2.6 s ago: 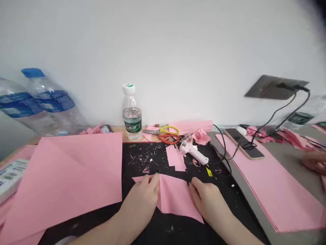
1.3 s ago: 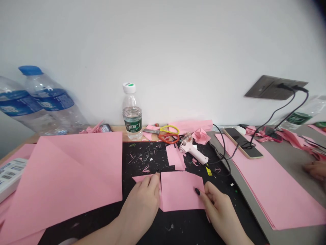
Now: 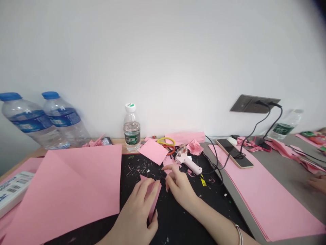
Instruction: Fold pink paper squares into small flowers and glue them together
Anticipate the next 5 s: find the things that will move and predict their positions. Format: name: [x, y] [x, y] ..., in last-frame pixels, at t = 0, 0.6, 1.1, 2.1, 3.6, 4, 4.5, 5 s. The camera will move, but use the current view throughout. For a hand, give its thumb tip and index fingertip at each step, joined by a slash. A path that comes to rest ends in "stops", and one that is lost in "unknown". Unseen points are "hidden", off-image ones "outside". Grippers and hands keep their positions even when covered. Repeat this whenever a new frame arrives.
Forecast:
creased pink paper square: [152, 194] [152, 184] [153, 184] [154, 184] [156, 190] [156, 190] [154, 192] [157, 190]
left hand: [148, 210]/[161, 183] [144, 187]/[145, 166] [146, 179]/[142, 162] [153, 186]/[157, 183] [158, 196]/[165, 190] [154, 193]/[162, 188] [158, 196]/[163, 194] [157, 196]/[163, 192]
right hand: [168, 177]/[162, 171] [165, 184]/[163, 171] [165, 186]/[161, 177] [165, 178]/[163, 172] [165, 190]/[152, 182] [164, 191]/[150, 184] [161, 197]/[148, 187] [167, 201]/[153, 180]

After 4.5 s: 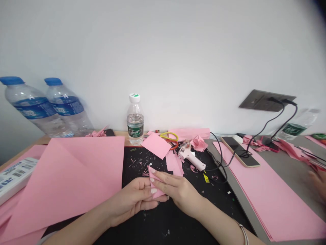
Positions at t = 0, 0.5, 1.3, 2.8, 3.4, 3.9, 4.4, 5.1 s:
creased pink paper square: [157, 185] [160, 183] [165, 185] [166, 182] [163, 188] [162, 189] [161, 184] [156, 174]
left hand: [160, 189]/[165, 188] [159, 190]/[166, 186] [160, 187]/[161, 185] [161, 197]/[160, 193] [161, 192]/[161, 200] [161, 194]/[160, 203] [159, 187]/[159, 195] [154, 179]/[152, 186]
right hand: [163, 190]/[150, 179] [170, 195]/[156, 173] [166, 177]/[173, 183] [169, 173]/[175, 181] [164, 181]/[172, 187] [162, 182]/[172, 189] [164, 177]/[177, 189] [166, 175]/[176, 189]

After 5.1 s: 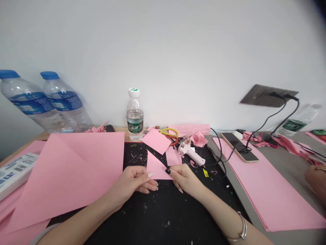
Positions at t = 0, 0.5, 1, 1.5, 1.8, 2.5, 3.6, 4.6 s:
creased pink paper square: [156, 168] [163, 191] [157, 178] [158, 177] [157, 176] [159, 181] [154, 176] [159, 178]
left hand: [155, 173]/[153, 180] [159, 195]/[151, 205] [160, 181]/[163, 170] [156, 173]/[160, 177] [160, 179]/[159, 185] [164, 185]/[166, 197] [161, 181]/[157, 190] [155, 174]/[161, 171]
right hand: [166, 169]/[176, 182] [162, 180]/[173, 189] [157, 181]/[160, 189] [161, 177]/[165, 182] [161, 176]/[166, 182] [154, 194]/[158, 193] [165, 171]/[170, 188] [164, 178]/[162, 173]

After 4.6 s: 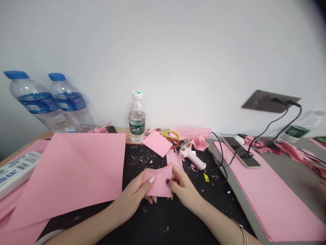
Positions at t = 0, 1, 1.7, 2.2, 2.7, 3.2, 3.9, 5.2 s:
creased pink paper square: [159, 182] [160, 180] [162, 196] [159, 199] [164, 181] [156, 181] [159, 188] [157, 178]
left hand: [155, 177]/[161, 174] [155, 176]/[161, 170] [161, 191]/[159, 187] [159, 188]/[149, 198] [158, 190]/[160, 170] [152, 172]/[147, 187] [157, 178]/[162, 188] [155, 178]/[157, 179]
right hand: [164, 181]/[162, 176] [166, 175]/[164, 171] [161, 186]/[164, 180] [163, 178]/[170, 185] [174, 162]/[168, 160] [163, 179]/[171, 178] [164, 182]/[162, 189] [165, 174]/[174, 179]

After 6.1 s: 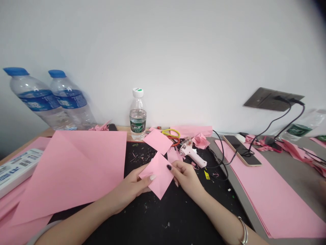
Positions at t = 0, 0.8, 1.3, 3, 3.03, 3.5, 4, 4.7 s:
creased pink paper square: [158, 176] [160, 180] [160, 179] [152, 163] [151, 163] [152, 165] [152, 166] [156, 168]
creased pink paper square: hidden hidden [164, 187] [141, 151] stops
left hand: [155, 174]/[160, 161] [163, 186]/[171, 180] [158, 178]/[166, 173] [153, 169]/[147, 171] [153, 169]/[147, 171] [152, 171]/[148, 171] [151, 173]/[149, 172] [154, 170]/[152, 175]
right hand: [169, 166]/[171, 174] [159, 193]/[166, 186] [166, 180]/[168, 185] unknown

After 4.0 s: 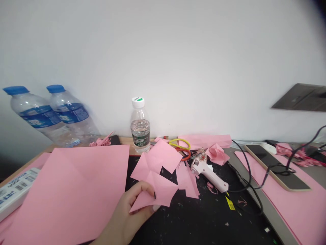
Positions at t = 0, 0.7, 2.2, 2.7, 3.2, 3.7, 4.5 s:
creased pink paper square: [157, 192] [161, 198] [166, 193] [167, 197] [167, 185] [170, 190] [170, 203]
left hand: [156, 203]/[152, 201] [158, 201]/[157, 206] [156, 197]/[157, 196] [156, 197]/[157, 211] [159, 189]/[157, 204] [159, 185]/[156, 214] [172, 200]/[172, 216]
right hand: [201, 204]/[195, 200] [181, 222]/[171, 199] [179, 201]/[183, 211] [179, 217]/[176, 214] [181, 190]/[180, 204] [179, 198]/[178, 216] [179, 200]/[180, 219]

